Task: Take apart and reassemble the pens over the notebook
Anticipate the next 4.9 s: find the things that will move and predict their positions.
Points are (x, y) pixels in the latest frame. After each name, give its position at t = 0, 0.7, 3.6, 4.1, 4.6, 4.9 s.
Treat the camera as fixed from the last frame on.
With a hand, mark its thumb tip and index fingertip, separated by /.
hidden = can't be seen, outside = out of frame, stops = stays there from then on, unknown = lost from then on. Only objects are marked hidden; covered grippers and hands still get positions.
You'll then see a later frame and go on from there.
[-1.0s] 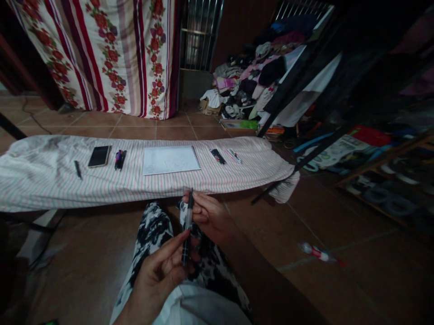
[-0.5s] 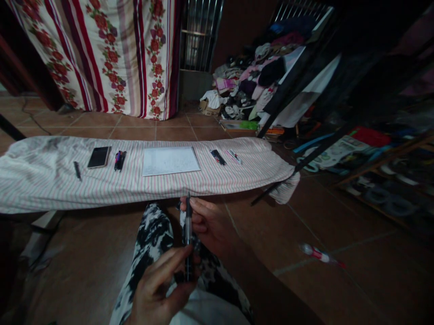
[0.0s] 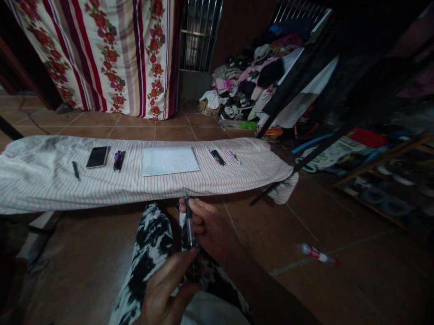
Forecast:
black pen with clear barrel: (191, 235) (190, 233) hidden hidden (213, 197) (213, 179)

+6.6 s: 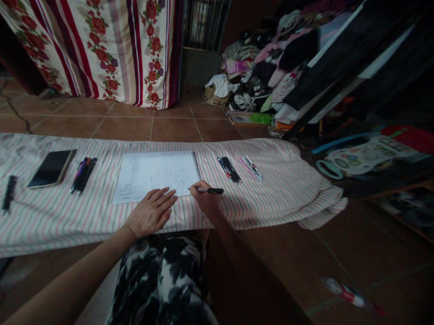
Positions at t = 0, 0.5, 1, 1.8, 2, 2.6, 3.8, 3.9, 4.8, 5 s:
black pen with clear barrel: (207, 190) (211, 192) (224, 182) (244, 167) (248, 164) (243, 166) (235, 169) stops

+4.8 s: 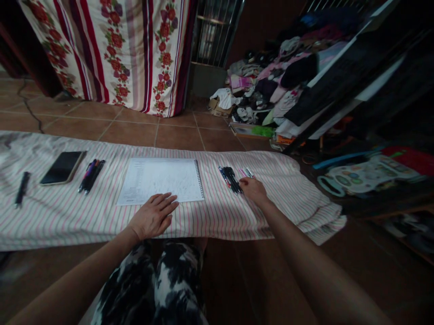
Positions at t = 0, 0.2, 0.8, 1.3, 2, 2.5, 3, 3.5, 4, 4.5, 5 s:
black pen with silver clip: (96, 176) (96, 176) (96, 176) (96, 176) (96, 176) (100, 170) (105, 172) (101, 172) (103, 174) (110, 176) (112, 179)
left hand: (171, 217)/(179, 205) (171, 217)/(179, 205) (170, 216)/(178, 204) (163, 206)/(167, 195) (105, 189)/(102, 183) (106, 189)/(112, 185) (108, 189)/(114, 184) (102, 187)/(106, 185) (102, 187)/(100, 182) (102, 191)/(102, 189) (99, 190)/(102, 190)
right hand: (242, 183)/(240, 182) (233, 180)/(230, 178) (167, 180)/(165, 178) (171, 190)/(168, 186) (172, 186)/(169, 183) (169, 189)/(165, 186) stops

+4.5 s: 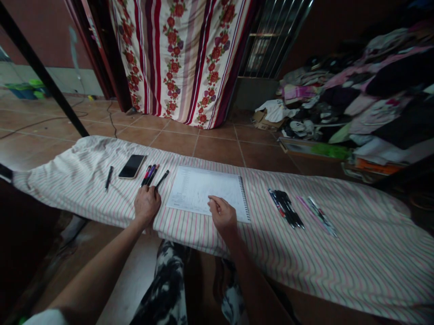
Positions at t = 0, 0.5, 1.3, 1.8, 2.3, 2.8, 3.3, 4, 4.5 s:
black pen with silver clip: (161, 181) (164, 183) (218, 194) (213, 192) (208, 191) (215, 195) (207, 191) (206, 192) (206, 204)
small pen tip cone: hidden hidden hidden hidden hidden hidden (218, 208) (219, 196) (218, 197)
left hand: (156, 192)/(155, 190) (154, 191)/(156, 191) (207, 210)/(211, 212) unknown
right hand: (212, 202)/(207, 198) (213, 200)/(209, 197) (214, 195)/(211, 191) (214, 197)/(208, 194) (217, 198)/(211, 194) (222, 196)/(216, 192) (222, 196)/(217, 193) stops

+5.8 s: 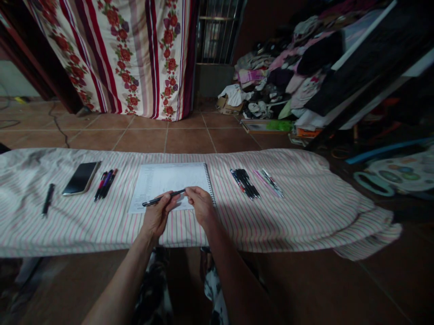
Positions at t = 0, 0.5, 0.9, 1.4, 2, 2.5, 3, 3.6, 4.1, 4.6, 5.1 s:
small pen tip cone: (185, 190) (185, 189) (185, 188) (186, 190) (186, 189) (188, 186) (192, 185) (198, 187) stops

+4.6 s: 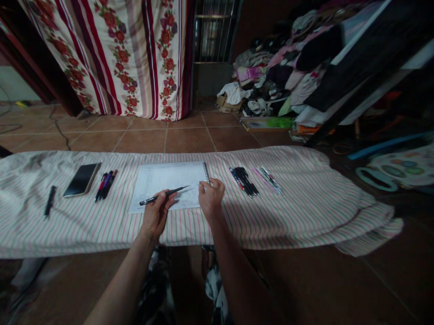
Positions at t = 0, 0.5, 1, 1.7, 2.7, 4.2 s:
thin pen ink refill: (186, 186) (186, 186) (184, 184) (183, 186) (201, 180) (188, 181)
right hand: (202, 186)/(199, 184) (203, 185)/(202, 181) (198, 182)/(194, 180) (183, 185)/(181, 189) (207, 178)/(204, 179) (186, 191)/(182, 183)

